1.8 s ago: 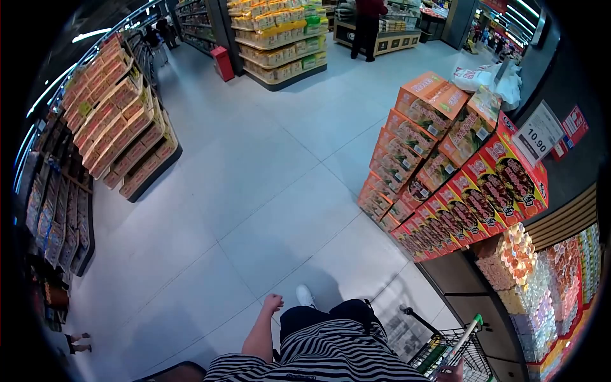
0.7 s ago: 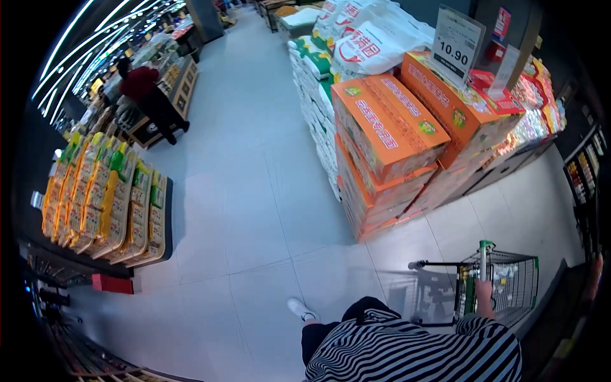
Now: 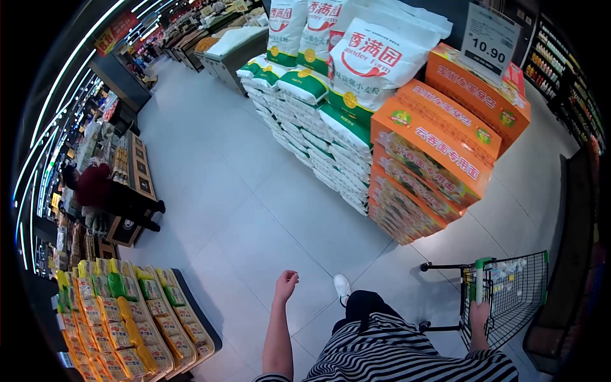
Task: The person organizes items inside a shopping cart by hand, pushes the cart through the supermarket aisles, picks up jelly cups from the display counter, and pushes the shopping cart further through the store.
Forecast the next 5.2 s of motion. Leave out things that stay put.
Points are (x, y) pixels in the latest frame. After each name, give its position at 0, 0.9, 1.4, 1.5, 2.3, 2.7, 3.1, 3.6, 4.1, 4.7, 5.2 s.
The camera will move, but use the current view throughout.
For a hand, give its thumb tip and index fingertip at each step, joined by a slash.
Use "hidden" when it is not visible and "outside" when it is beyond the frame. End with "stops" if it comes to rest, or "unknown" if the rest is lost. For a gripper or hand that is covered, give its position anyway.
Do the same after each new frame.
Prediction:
black wire shopping cart with green trim: (502, 294) (363, 304) (286, 263) (272, 249) (204, 176) (191, 165) (196, 156) (179, 117) (187, 102) (200, 86) (207, 78)
left hand: (296, 274)/(295, 272) (215, 206)/(215, 208) (240, 177)/(246, 177) (223, 184)/(231, 186) (203, 156)/(203, 157) (189, 138)/(188, 141) (182, 129)/(181, 130) (174, 120)/(181, 122) (196, 98)/(198, 101) (207, 83)/(207, 84) (231, 67)/(232, 70)
right hand: (475, 302)/(477, 303) (343, 274)/(345, 282) (281, 216)/(284, 226) (274, 202)/(277, 211) (223, 138)/(227, 144) (190, 201)/(189, 211) (189, 184)/(193, 190) (185, 111)/(188, 113) (191, 96)/(195, 97) (202, 81)/(206, 89) (207, 78)/(211, 80)

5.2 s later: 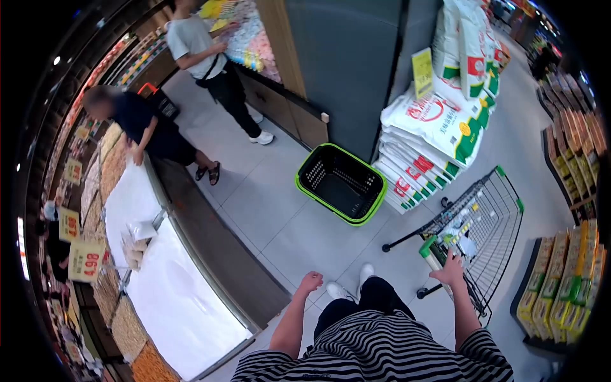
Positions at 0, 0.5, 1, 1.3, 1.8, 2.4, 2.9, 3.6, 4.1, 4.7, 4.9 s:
black wire shopping cart with green trim: (470, 241) (465, 247) (440, 245) (425, 243) (407, 260) (403, 253) (397, 255) (395, 236) (374, 219) (337, 217) (336, 228)
left hand: (322, 275)/(320, 276) (312, 254)/(309, 257) (285, 256)/(284, 259) (280, 240)/(280, 243) (253, 254)/(252, 259) (277, 217)/(278, 216) (288, 212)/(290, 215) (256, 204)/(255, 206) (270, 179)/(272, 181) (265, 217)/(278, 209) (285, 218)/(289, 206)
right hand: (432, 277)/(453, 247) (448, 255)/(449, 250) (407, 235)/(410, 241) (395, 237)/(390, 242) (350, 235)/(362, 240) (348, 236)/(351, 237) (350, 235)/(345, 241) (363, 217)/(368, 227) (332, 230)/(343, 231) (311, 220)/(322, 221) (316, 211)/(329, 218)

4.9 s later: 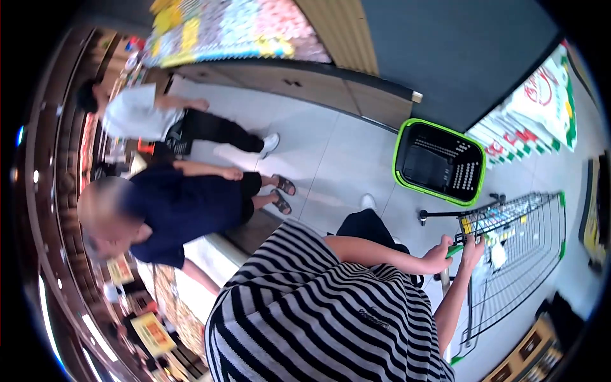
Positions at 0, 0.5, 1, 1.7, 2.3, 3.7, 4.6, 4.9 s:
black wire shopping cart with green trim: (502, 256) (541, 266) (569, 238) (593, 200) (591, 160) (591, 145) (586, 154) (584, 150)
left hand: (449, 259)/(448, 244) (499, 233)/(503, 222) (542, 220)/(543, 210) (571, 202)/(568, 195) (575, 174)/(570, 170) (575, 163)/(570, 157) (574, 181)/(566, 169) (571, 185)/(565, 178)
right hand: (472, 236)/(479, 234) (514, 218)/(516, 221) (544, 204)/(544, 206) (573, 189)/(573, 188) (577, 200)/(576, 203) (581, 188)/(578, 185) (576, 202)/(574, 202) (574, 208)/(573, 206)

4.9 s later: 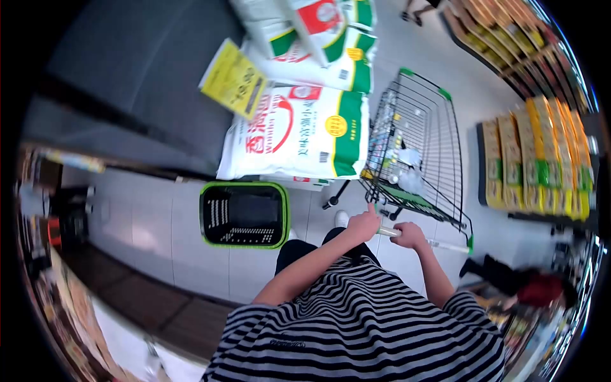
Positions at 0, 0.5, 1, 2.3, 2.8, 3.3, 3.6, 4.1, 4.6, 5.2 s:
black wire shopping cart with green trim: (412, 155) (420, 180) (425, 211) (347, 295) (316, 339) (252, 356) (230, 357) (189, 348) (160, 332) (124, 312)
left hand: (378, 219)/(369, 210) (363, 234)/(355, 225) (352, 247)/(347, 232) (289, 299)/(288, 291) (263, 320)/(267, 310) (215, 325)/(220, 317) (191, 317)/(196, 310) (156, 310)/(159, 305) (132, 297)/(136, 292) (104, 283)/(104, 281)
right hand: (393, 240)/(396, 233) (372, 260)/(375, 251) (360, 272)/(366, 264) (295, 316)/(297, 312) (262, 339)/(264, 335) (212, 338)/(215, 335) (188, 332)/(191, 329) (156, 323)/(158, 321) (132, 308)/(135, 307) (119, 293)/(124, 295)

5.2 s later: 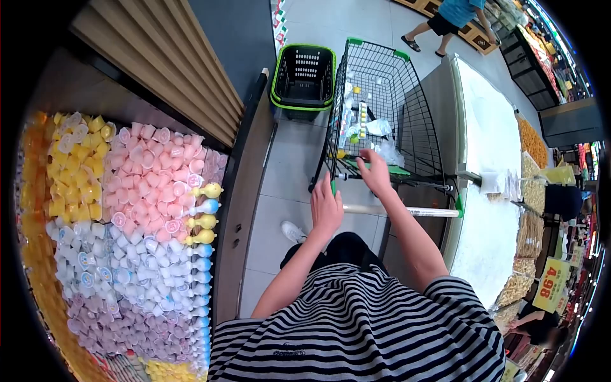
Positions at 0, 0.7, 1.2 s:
black wire shopping cart with green trim: (382, 122) (383, 192) (360, 214)
left hand: (338, 192)/(326, 172) (363, 316)/(348, 280) (316, 298)/(314, 288)
right hand: (358, 160)/(362, 153) (344, 230)/(353, 211) (337, 267)/(340, 250)

